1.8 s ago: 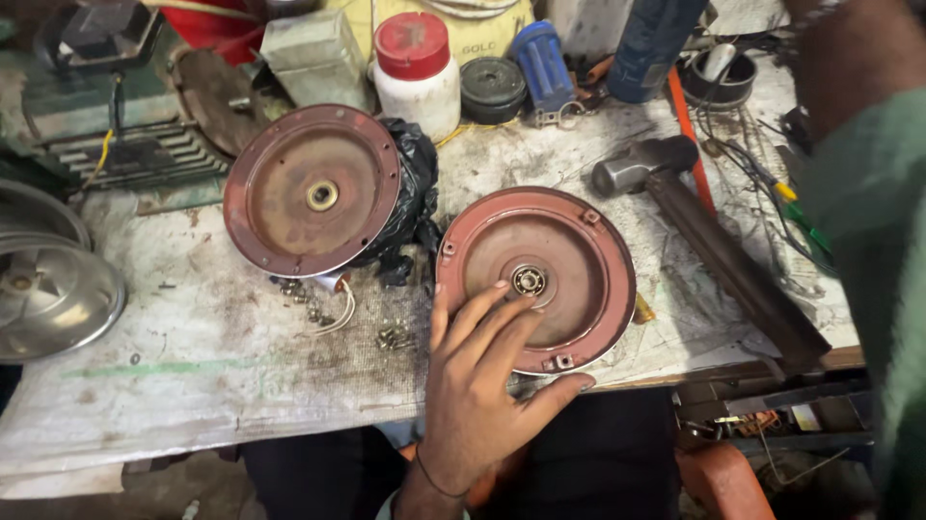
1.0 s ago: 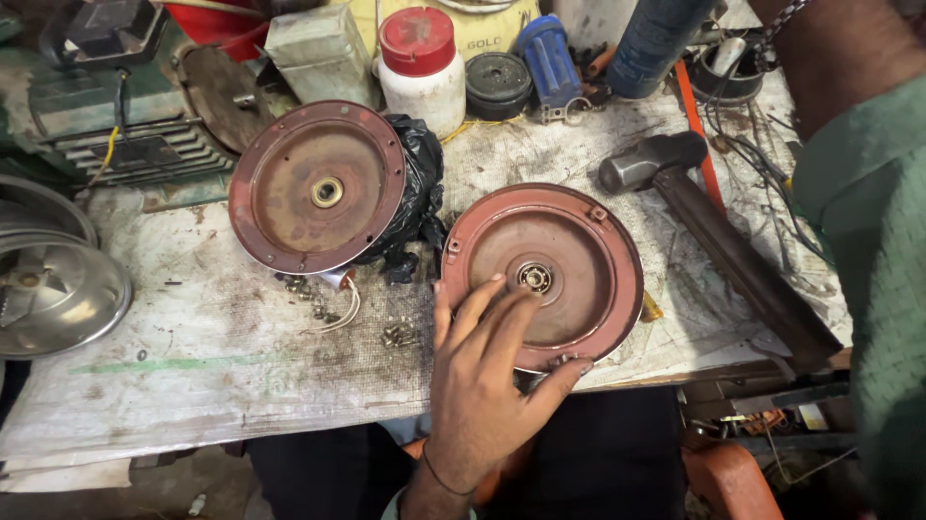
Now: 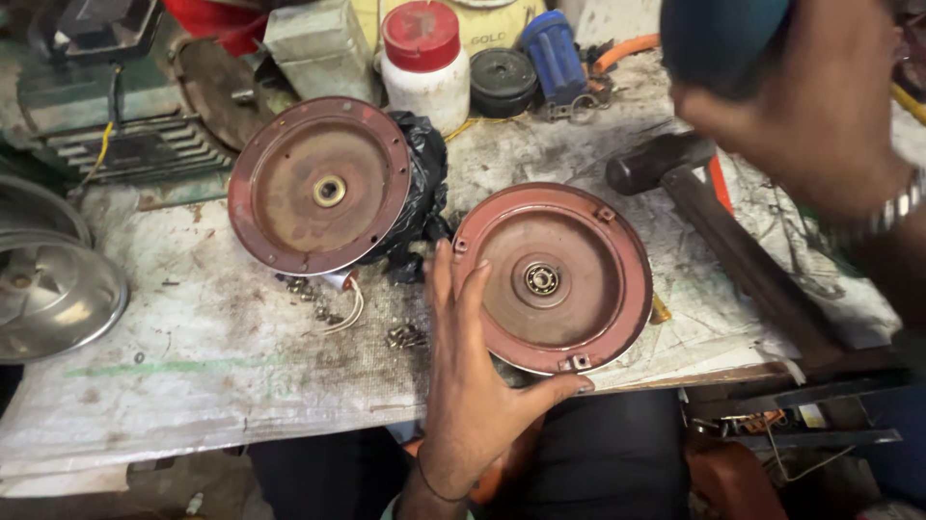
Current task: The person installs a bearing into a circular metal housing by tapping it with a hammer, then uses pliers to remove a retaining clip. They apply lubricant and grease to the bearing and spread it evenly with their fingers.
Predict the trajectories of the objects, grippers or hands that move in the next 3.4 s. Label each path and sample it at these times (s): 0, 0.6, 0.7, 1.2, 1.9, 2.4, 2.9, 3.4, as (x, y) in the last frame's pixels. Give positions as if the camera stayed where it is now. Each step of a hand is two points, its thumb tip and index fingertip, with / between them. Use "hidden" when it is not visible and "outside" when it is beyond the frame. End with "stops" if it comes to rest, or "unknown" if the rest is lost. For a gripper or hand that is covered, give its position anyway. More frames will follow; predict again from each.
blue oil bottle: (723, 40) (685, 189) (687, 188) (701, 186) (692, 192) (686, 180) (709, 180) (715, 195)
right hand: (674, 111)/(726, 13) (672, 240)/(627, 179) (672, 238)/(625, 182) (694, 242)/(632, 192) (672, 247)/(616, 207) (657, 234)/(601, 198) (679, 225)/(622, 197) (686, 246)/(627, 209)

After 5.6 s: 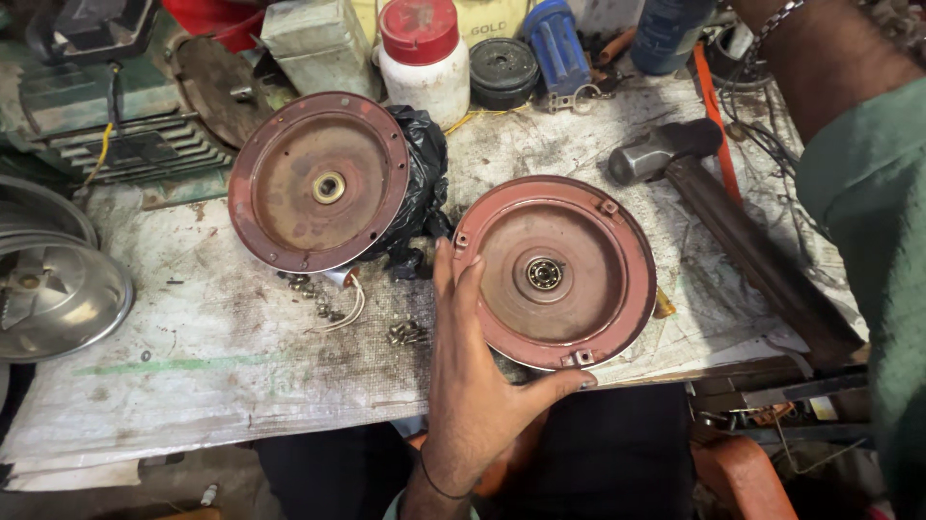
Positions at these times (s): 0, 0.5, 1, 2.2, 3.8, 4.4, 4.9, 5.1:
red circular housing with ball bearing and three lugs: (554, 273) (553, 272) (553, 272) (506, 269) (557, 272) stops
yellow and blue grease tube: hidden hidden hidden hidden (774, 257) (435, 285) (446, 291) (445, 297)
small grease tube cap: hidden hidden hidden hidden hidden (582, 231) (570, 247) (570, 256)
left hand: (582, 381)/(470, 257) (588, 382)/(474, 256) (582, 382)/(466, 256) (498, 371)/(426, 260) (647, 440)/(508, 275) (438, 319)/(473, 251) (470, 321)/(470, 267) (470, 325)/(471, 271)

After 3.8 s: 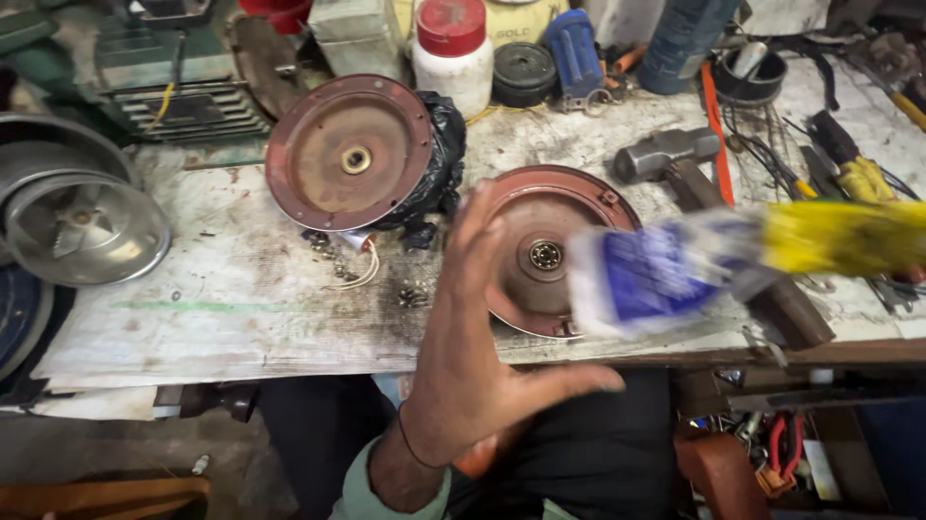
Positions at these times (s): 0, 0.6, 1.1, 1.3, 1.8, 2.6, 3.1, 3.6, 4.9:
yellow and blue grease tube: (752, 253) (438, 247) (447, 257) (446, 261) (442, 261) (429, 248) (403, 252) (404, 245) (234, 278)
small grease tube cap: hidden (578, 211) (566, 229) (566, 237) (564, 236) (630, 225) (662, 221) hidden (655, 215)
left hand: (615, 391)/(501, 219) (437, 275)/(474, 212) (466, 284)/(471, 231) (466, 288)/(471, 235) (461, 286)/(465, 233) (414, 278)/(428, 205) (375, 267)/(395, 204) (423, 269)/(408, 213) (288, 280)/(214, 245)
right hand: (801, 276)/(832, 204) (594, 218)/(575, 197) (574, 246)/(560, 211) (570, 247)/(563, 219) (573, 254)/(570, 218) (646, 217)/(648, 180) (668, 226)/(669, 197) (587, 267)/(586, 196) (448, 358)/(412, 311)

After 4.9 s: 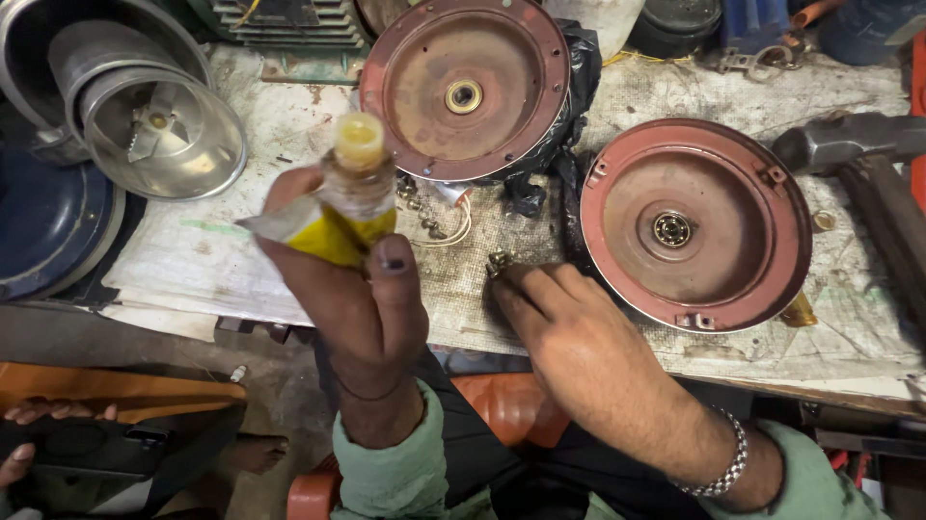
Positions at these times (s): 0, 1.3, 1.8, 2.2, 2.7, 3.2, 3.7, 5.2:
yellow and blue grease tube: (336, 224) (535, 247) (539, 250) (540, 239) (562, 228) (549, 251) (561, 255) (457, 211)
left hand: (401, 238)/(313, 179) (515, 246)/(531, 222) (560, 250)/(531, 245) (521, 253)/(549, 210) (572, 248)/(587, 196) (552, 260)/(558, 229) (559, 259)/(575, 228) (496, 226)/(470, 186)
right hand: (535, 343)/(502, 284) (652, 263)/(631, 186) (653, 262)/(631, 203) (665, 259)/(639, 204) (680, 266)/(655, 206) (670, 284)/(641, 223) (672, 278)/(649, 207) (844, 228)/(850, 139)

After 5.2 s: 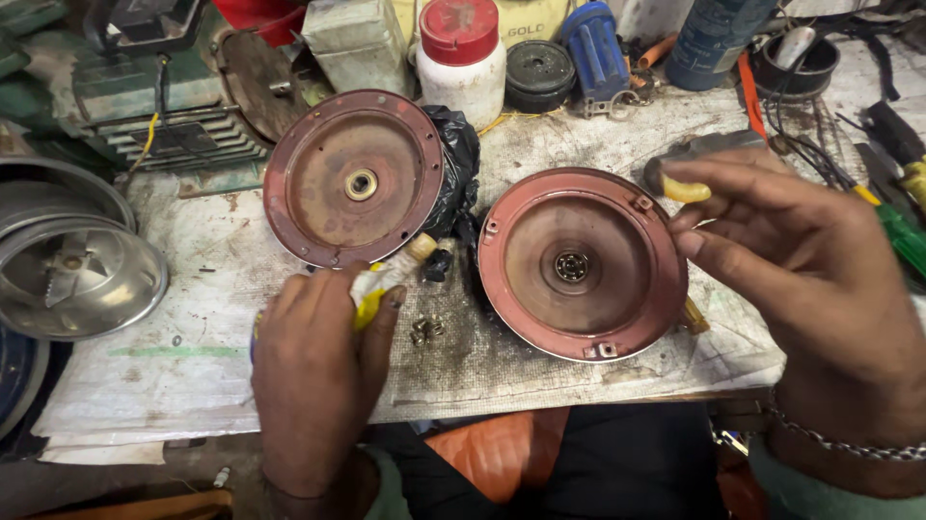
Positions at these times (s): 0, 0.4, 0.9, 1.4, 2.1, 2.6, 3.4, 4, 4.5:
yellow and blue grease tube: (362, 298) (329, 305) (325, 306) (303, 318) stops
left hand: (402, 304)/(368, 274) (390, 320)/(376, 268) (387, 338)/(355, 276) (560, 372)/(509, 296) (567, 372)/(549, 354) stops
right hand: (690, 251)/(672, 176) (650, 297)/(667, 185) (699, 308)/(742, 164) (706, 295)/(762, 160) (622, 321)/(569, 261) (599, 328)/(567, 271) (623, 319)/(567, 259) (610, 319)/(572, 276) (613, 326)/(568, 275)

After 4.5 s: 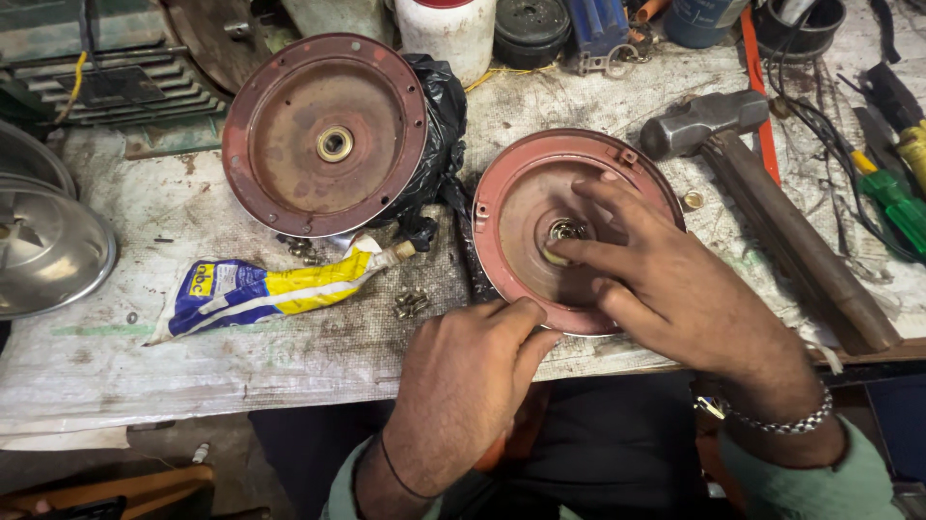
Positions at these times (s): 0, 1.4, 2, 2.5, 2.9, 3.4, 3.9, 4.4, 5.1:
left hand: (558, 340)/(533, 328) (515, 360)/(537, 328) (581, 375)/(561, 333) (580, 365)/(549, 319) (555, 355)/(547, 318) (547, 351)/(540, 330) (523, 338)/(518, 305) (525, 361)/(541, 325) (511, 352)/(523, 323)
right hand: (606, 296)/(560, 242) (623, 301)/(580, 232) (648, 289)/(650, 169) (642, 300)/(644, 165) (649, 276)/(638, 159) (614, 305)/(602, 194) (655, 288)/(613, 188) (628, 311)/(578, 239) (622, 308)/(593, 241)

